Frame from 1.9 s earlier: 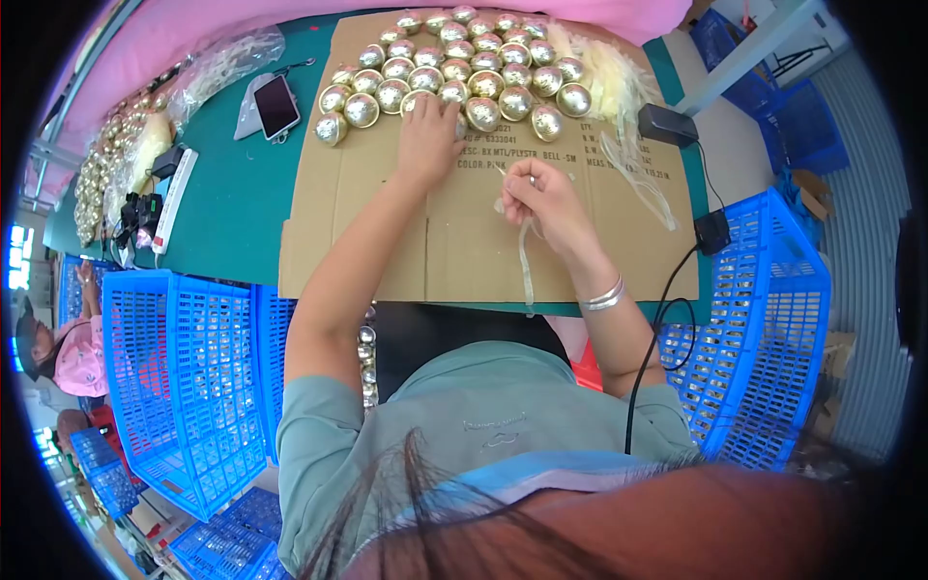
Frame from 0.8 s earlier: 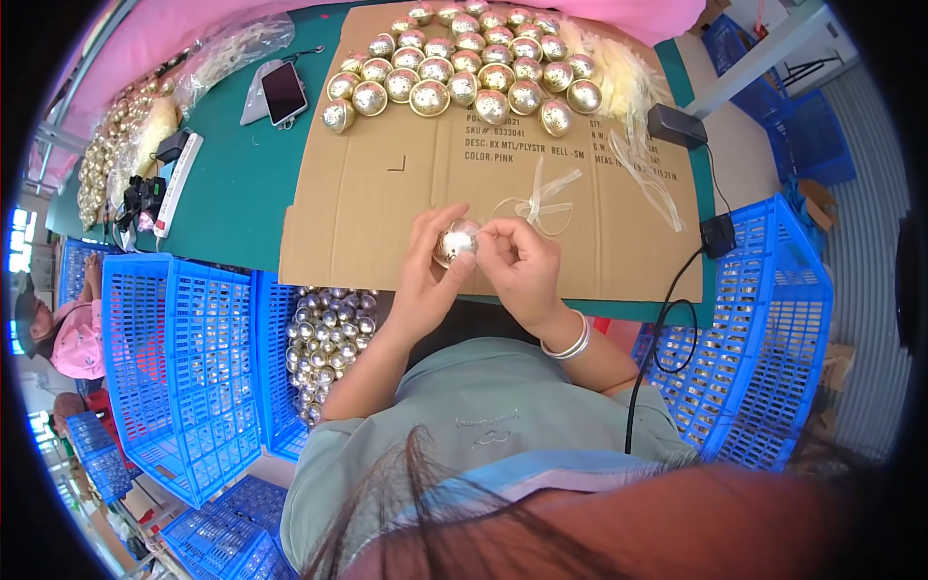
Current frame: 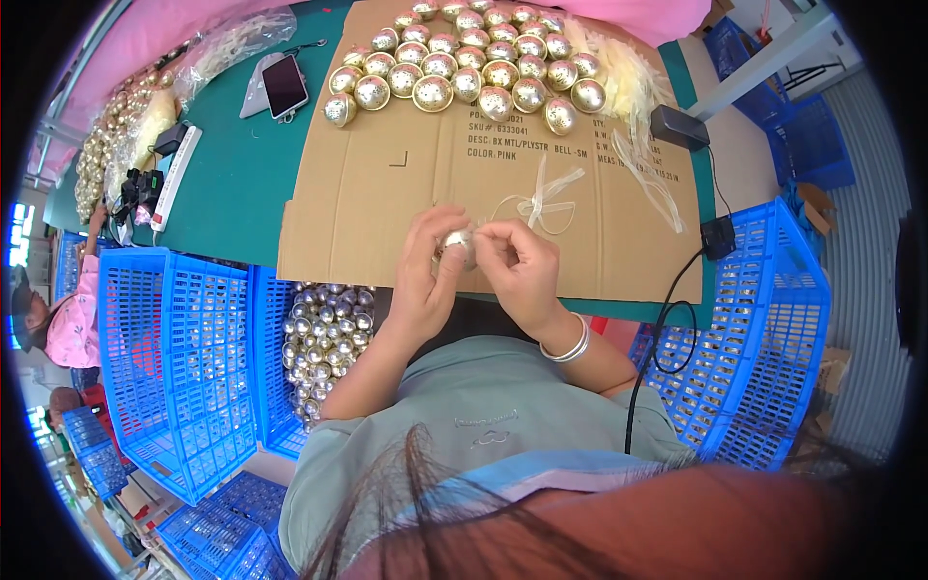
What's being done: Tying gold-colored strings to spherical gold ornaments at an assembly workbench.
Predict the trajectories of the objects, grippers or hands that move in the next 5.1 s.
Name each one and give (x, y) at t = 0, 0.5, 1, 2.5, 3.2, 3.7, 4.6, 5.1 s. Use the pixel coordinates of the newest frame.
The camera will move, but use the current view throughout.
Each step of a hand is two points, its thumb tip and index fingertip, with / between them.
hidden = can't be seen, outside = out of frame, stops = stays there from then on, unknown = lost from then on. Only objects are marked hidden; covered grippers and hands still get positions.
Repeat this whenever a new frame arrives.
gold ball ornament: (458, 246) (389, 231) (461, 249) (454, 267) (449, 270) (437, 255) (448, 280) (435, 285)
pale gold ribbon: (490, 216) (460, 216) (474, 227) (480, 237) (477, 240) (450, 221) (451, 219) (470, 229)
left hand: (462, 245)/(461, 218) (400, 216)/(403, 213) (464, 225)/(469, 203) (461, 245)/(463, 247) (457, 250)/(456, 248) (454, 238)/(446, 234) (452, 225)/(452, 236) (461, 243)/(452, 260)
right hand: (478, 238)/(480, 240) (526, 206)/(517, 203) (461, 207)/(461, 210) (499, 230)/(492, 230) (495, 233)/(493, 232) (467, 258)/(464, 251) (476, 250)/(466, 239) (501, 244)/(492, 251)

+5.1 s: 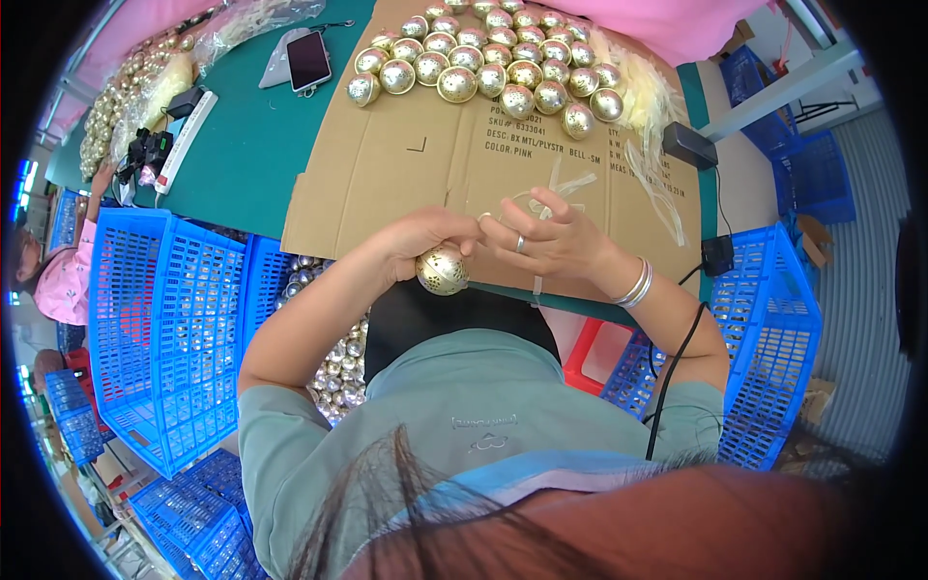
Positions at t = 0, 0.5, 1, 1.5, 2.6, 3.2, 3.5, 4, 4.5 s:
gold ball ornament: (442, 270) (463, 258) (443, 251) (445, 257) (448, 292) (437, 306) hidden hidden hidden
gold ball ornament: (457, 84) (457, 84) (457, 84) (457, 84) (457, 84) (457, 84) (457, 84) (462, 83) (480, 205)
pale gold ribbon: (483, 217) (483, 207) (482, 229) (474, 224) (493, 244) (467, 271) hidden hidden hidden
pale gold ribbon: hidden hidden hidden hidden hidden hidden (554, 175) (552, 176) (516, 199)
left hand: (472, 232)/(462, 246) (478, 217)/(482, 217) (468, 243)/(469, 234) (464, 234)/(465, 231) (475, 249)/(477, 253) (459, 271)/(461, 281) (351, 317)/(347, 310) (471, 102)/(462, 64) (498, 208)/(496, 194)
right hand: (512, 236)/(503, 241) (504, 241)/(500, 237) (491, 237)/(515, 226) (514, 233)/(511, 217) (511, 242)/(512, 240) (475, 283)/(481, 267) (530, 228)/(531, 218) (528, 203)/(527, 200) (515, 204)/(509, 204)

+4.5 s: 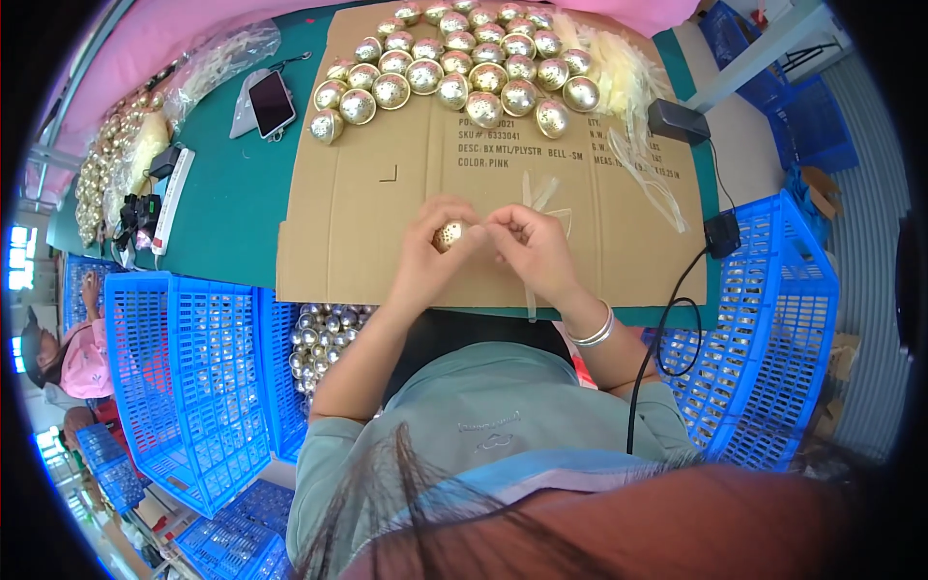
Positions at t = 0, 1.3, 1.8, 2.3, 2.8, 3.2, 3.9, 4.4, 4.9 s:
gold ball ornament: (451, 238) (441, 273) (417, 248) (460, 267) (437, 272) (446, 279) (435, 288) (420, 283) hidden
pale gold ribbon: (490, 222) (472, 248) (465, 228) (473, 232) (465, 233) (465, 247) (463, 250) (447, 239) (462, 250)
left hand: (474, 232)/(471, 217) (459, 255)/(462, 245) (400, 232)/(400, 227) (466, 233)/(465, 223) (442, 239)/(441, 243) (445, 252)/(449, 252) (449, 255)/(445, 252) (427, 243)/(428, 245) (455, 260)/(452, 252)
right hand: (492, 224)/(486, 225) (473, 252)/(471, 251) (497, 211)/(492, 203) (466, 221)/(464, 224) (509, 211)/(505, 190) (472, 237)/(472, 227) (484, 232)/(480, 242) (469, 260)/(460, 230) (470, 244)/(467, 233)

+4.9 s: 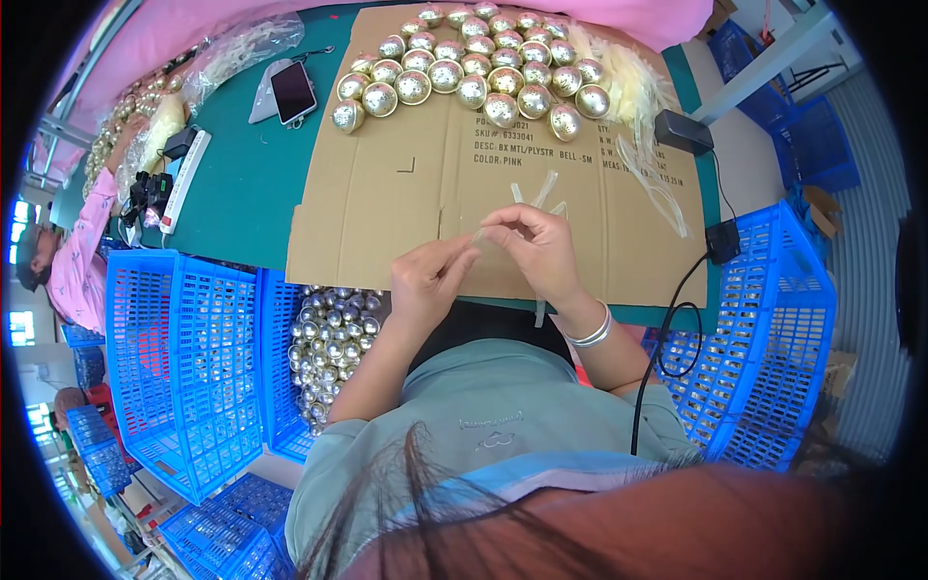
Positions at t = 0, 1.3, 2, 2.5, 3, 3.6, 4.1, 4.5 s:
gold ball ornament: hidden (450, 259) (453, 268) (461, 281) (462, 274) (459, 283) (455, 297) (449, 302)
pale gold ribbon: (478, 236) (456, 229) (466, 241) (462, 247) (462, 242) (470, 249) (485, 250) (472, 257)
left hand: (471, 248)/(467, 240) (452, 239)/(450, 236) (462, 246)/(460, 247) (463, 250)/(465, 248) (462, 252)/(466, 251) (468, 256)/(471, 252) (467, 259)/(469, 260) (459, 262)/(462, 266)
right hand: (486, 232)/(483, 223) (481, 254)/(473, 243) (472, 246)/(476, 236) (475, 245)/(478, 238) (474, 249)/(473, 246) (489, 250)/(486, 245) (505, 243)/(504, 237) (490, 263)/(479, 236)

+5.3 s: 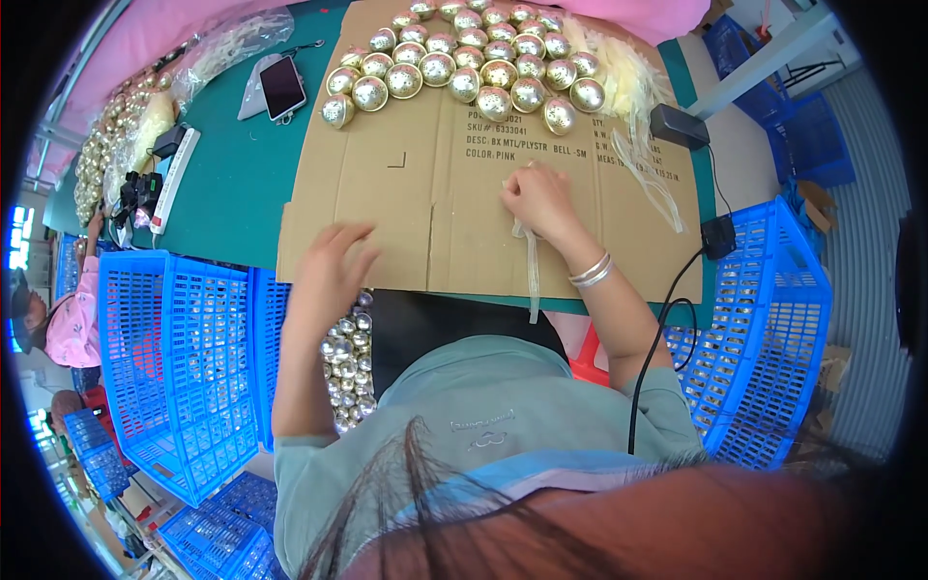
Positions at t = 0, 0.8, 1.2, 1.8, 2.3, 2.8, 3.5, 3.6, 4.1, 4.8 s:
gold ball ornament: (338, 110) (338, 110) (338, 110) (338, 110) (332, 111) (435, 244) (454, 255) (452, 255) (449, 274) (455, 277)
pale gold ribbon: (518, 226) (508, 142) (497, 190) (480, 200) (492, 194) (473, 223) (473, 237) (468, 237) (458, 252) (466, 263)
pale gold ribbon: (531, 261) (580, 190) (604, 179) stops
left hand: (376, 254)/(372, 231) (480, 178)/(480, 177) (477, 198)/(480, 205) (474, 234)/(472, 238) (350, 115)/(319, 96) (440, 214)/(453, 213) (449, 240)/(456, 211) (451, 252)/(457, 220) (462, 273)/(450, 238) (457, 269)/(460, 251)
right hand: (504, 194)/(517, 191) (579, 195)/(587, 190) (505, 193)/(494, 151) (491, 185)/(474, 190) (502, 196)/(494, 203) (480, 226)/(477, 231) (485, 240)/(484, 234) (480, 239)/(479, 234) (469, 257)/(468, 254) (477, 265)/(474, 258)

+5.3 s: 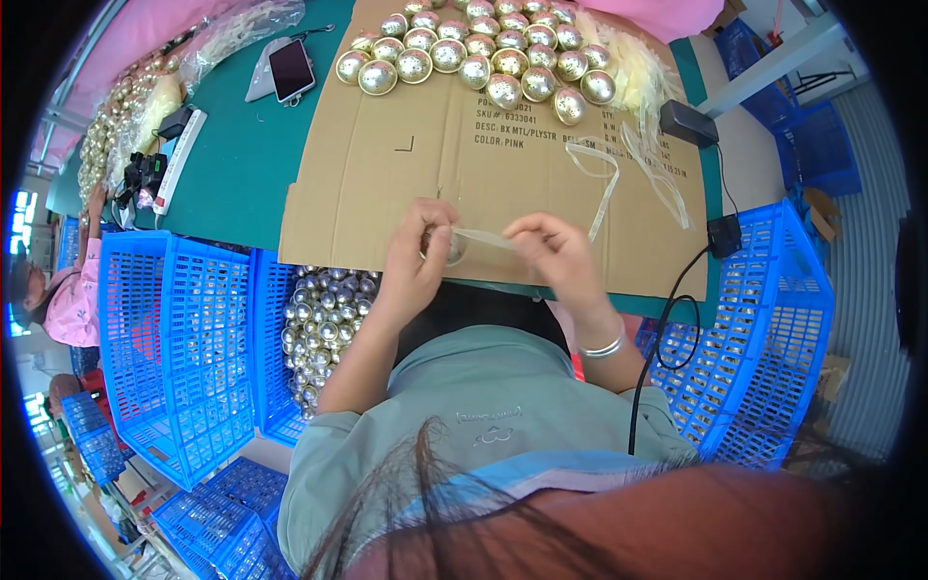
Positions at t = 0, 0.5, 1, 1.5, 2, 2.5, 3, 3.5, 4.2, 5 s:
gold ball ornament: (447, 246) (425, 229) (486, 254) (476, 270) (471, 272) (475, 276) (485, 273) (443, 236) (456, 243) (437, 266)
pale gold ribbon: (481, 238) (483, 210) (474, 215) (480, 237) (487, 229) (490, 230) (494, 220) (503, 192) (470, 189) (475, 229)
left hand: (447, 228)/(447, 227) (439, 218)/(439, 209) (462, 209)/(471, 196) (477, 235)/(479, 238) (480, 234)/(472, 227) (482, 235)/(477, 224) (484, 234)/(484, 225) (458, 214)/(457, 206) (469, 207)/(470, 200) (474, 224)/(482, 234)
right hand: (519, 238)/(512, 232) (520, 198)/(513, 192) (480, 214)/(476, 220) (488, 240)/(484, 246) (498, 227)/(488, 224) (498, 235)/(491, 230) (501, 222)/(500, 218) (555, 196)/(544, 192) (495, 227)/(487, 216) (511, 227)/(495, 225)

